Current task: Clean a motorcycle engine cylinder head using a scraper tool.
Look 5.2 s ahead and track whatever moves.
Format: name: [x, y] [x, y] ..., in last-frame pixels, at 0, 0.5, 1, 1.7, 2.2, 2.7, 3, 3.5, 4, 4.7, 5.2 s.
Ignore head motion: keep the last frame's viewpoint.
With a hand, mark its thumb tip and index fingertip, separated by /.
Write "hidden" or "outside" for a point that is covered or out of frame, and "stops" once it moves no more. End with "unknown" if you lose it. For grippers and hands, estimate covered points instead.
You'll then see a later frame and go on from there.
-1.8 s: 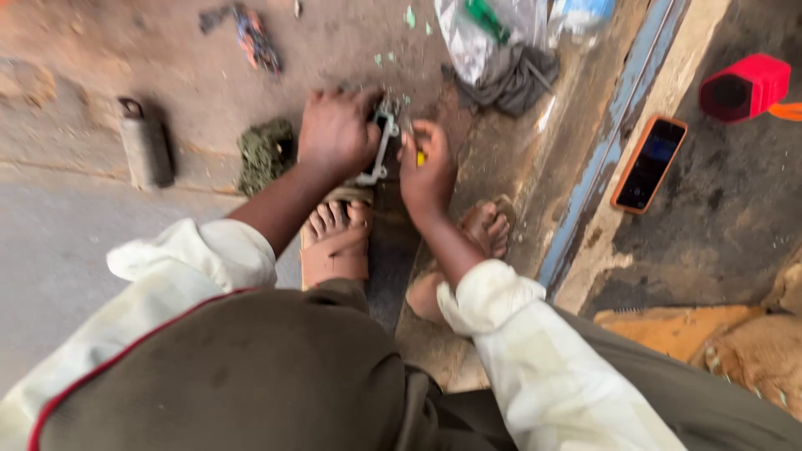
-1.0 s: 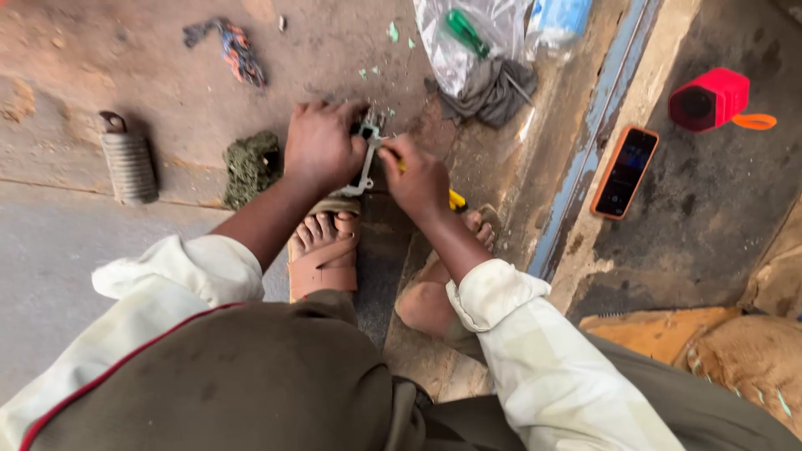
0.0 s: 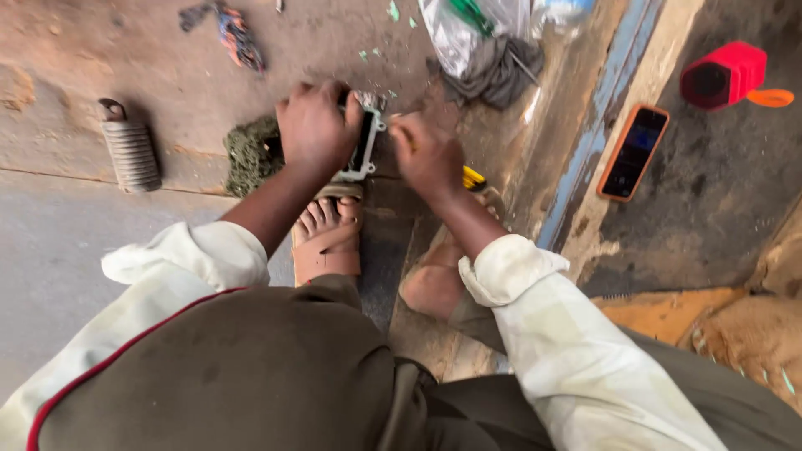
yellow utility knife: [449, 164] [447, 149] [419, 146] [421, 155] [426, 179] stops
left hand: [355, 95]/[344, 96] [347, 93]/[340, 89] [357, 108]/[346, 101] [351, 96]/[346, 91] [342, 105]/[338, 98] stops
right hand: [393, 128]/[398, 122] [412, 105]/[416, 99] [396, 132]/[393, 111] [399, 133]/[408, 113] [642, 115]/[696, 128] [624, 131]/[656, 133] [620, 131]/[650, 137] [621, 134]/[656, 138] [622, 135]/[657, 140] [621, 134]/[659, 139] [684, 101]/[710, 124]

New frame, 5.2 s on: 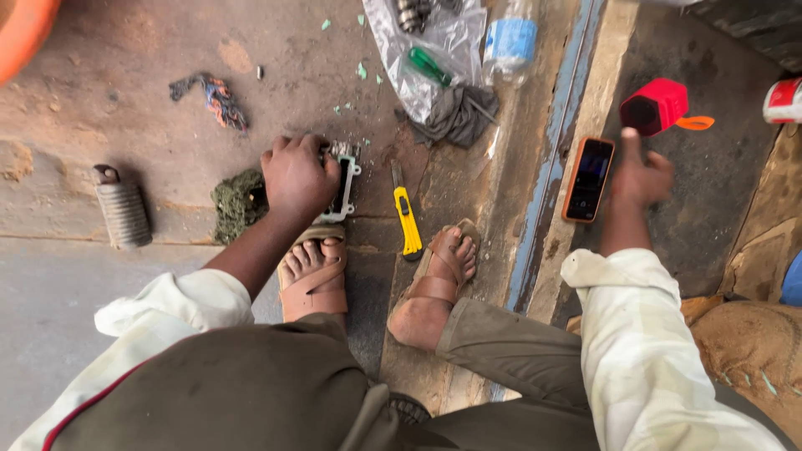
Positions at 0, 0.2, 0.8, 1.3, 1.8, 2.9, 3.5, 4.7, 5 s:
yellow utility knife: [405, 214] [405, 214] [405, 214] [405, 214] [405, 214] hidden [391, 222] [390, 205] [391, 201]
red portable speaker with orange strap: [654, 108] [654, 108] [652, 135] [644, 122] stops
left hand: [327, 158]/[322, 147] [327, 162]/[323, 153] [331, 172]/[324, 164] [326, 171]/[324, 163] [326, 167]/[325, 159] [331, 162]/[328, 156] [329, 167]/[329, 158] [361, 193]/[341, 147] [365, 190]/[343, 144]
right hand: [628, 136]/[654, 155] [707, 114]/[745, 120] [652, 128]/[690, 122] [660, 151]/[672, 93] [617, 133]/[636, 74] [377, 176]/[379, 168] [370, 194]/[366, 174] [373, 189]/[377, 171] [373, 183]/[378, 165]

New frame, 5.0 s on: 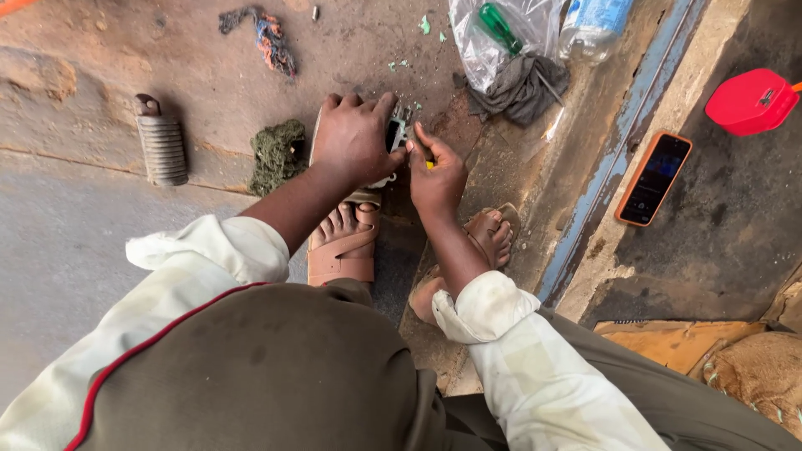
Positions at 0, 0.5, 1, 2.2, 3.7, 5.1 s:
yellow utility knife: [430, 167] [433, 174] [435, 180] [435, 184] [434, 186] [429, 177]

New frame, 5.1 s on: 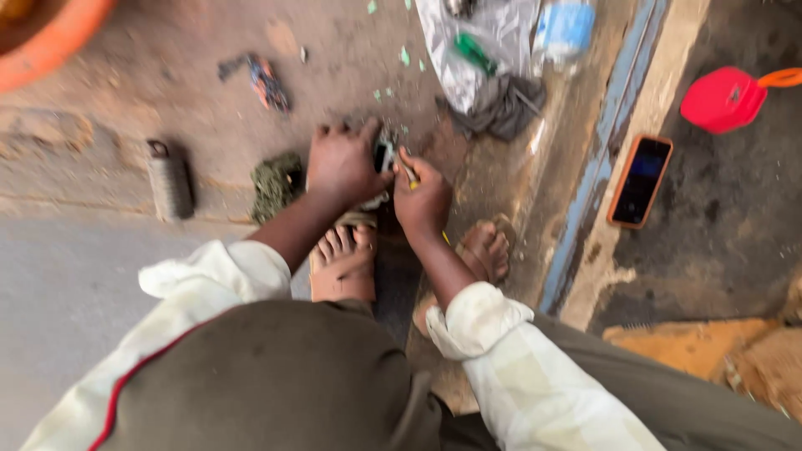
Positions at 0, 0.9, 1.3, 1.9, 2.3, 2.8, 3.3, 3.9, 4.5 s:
yellow utility knife: [420, 193] [421, 195] [426, 204] [641, 223] [669, 173] [697, 185] [682, 213] [666, 242] [664, 248]
left hand: [391, 178]/[372, 123] [383, 161]/[366, 108] [387, 172]/[372, 121] [389, 172]/[370, 124] [392, 173]/[369, 123] [391, 174]/[367, 125] [388, 168]/[368, 125] stops
right hand: [398, 161]/[403, 146] [393, 160]/[397, 146] [397, 158]/[398, 141] [638, 154]/[638, 125] [658, 181]/[662, 136] [685, 190]/[671, 180] [729, 135]/[729, 150] [635, 185]/[648, 193] [639, 184]/[652, 193]

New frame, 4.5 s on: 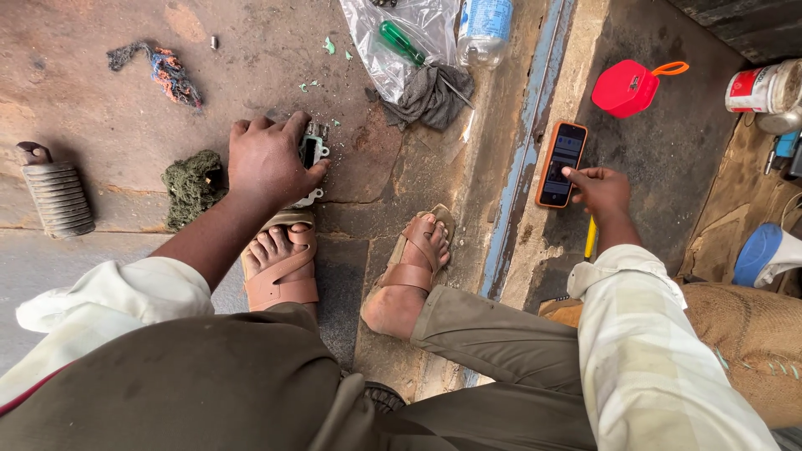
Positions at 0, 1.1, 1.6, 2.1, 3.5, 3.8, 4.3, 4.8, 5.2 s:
yellow utility knife: [591, 228] [593, 226] [562, 173] [387, 211] [362, 193] [368, 193] [361, 178] [363, 194] [357, 187]
right hand: [567, 171]/[578, 178] [584, 165]/[588, 173] [526, 120]/[533, 133] [356, 164]/[367, 148] [338, 171]/[327, 147] [349, 169]/[344, 139] [340, 162]/[344, 142] [342, 168]/[345, 146] [340, 168]/[343, 151]

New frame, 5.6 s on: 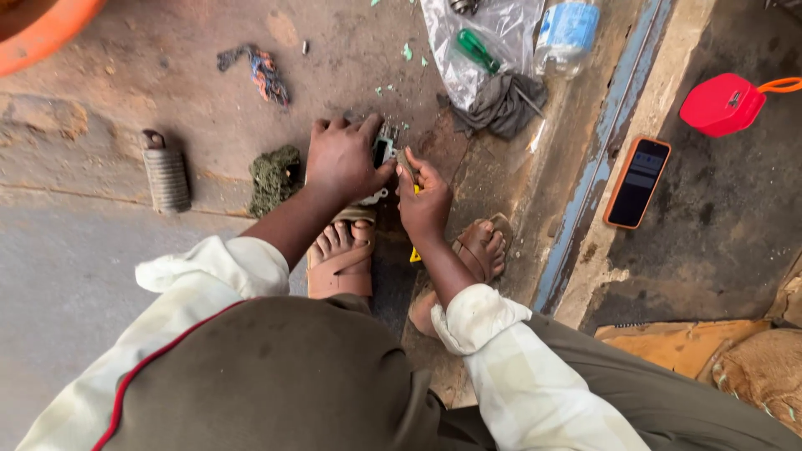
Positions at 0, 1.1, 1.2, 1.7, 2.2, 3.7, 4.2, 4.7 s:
yellow utility knife: [416, 199] [413, 184] [413, 182] [414, 185] [415, 190] stops
left hand: [389, 166]/[375, 121] [386, 166]/[369, 116] [386, 167]/[371, 122] [385, 163]/[370, 115] [385, 164]/[370, 117] [386, 167]/[373, 119] [383, 165]/[371, 120] [374, 150]/[375, 116]

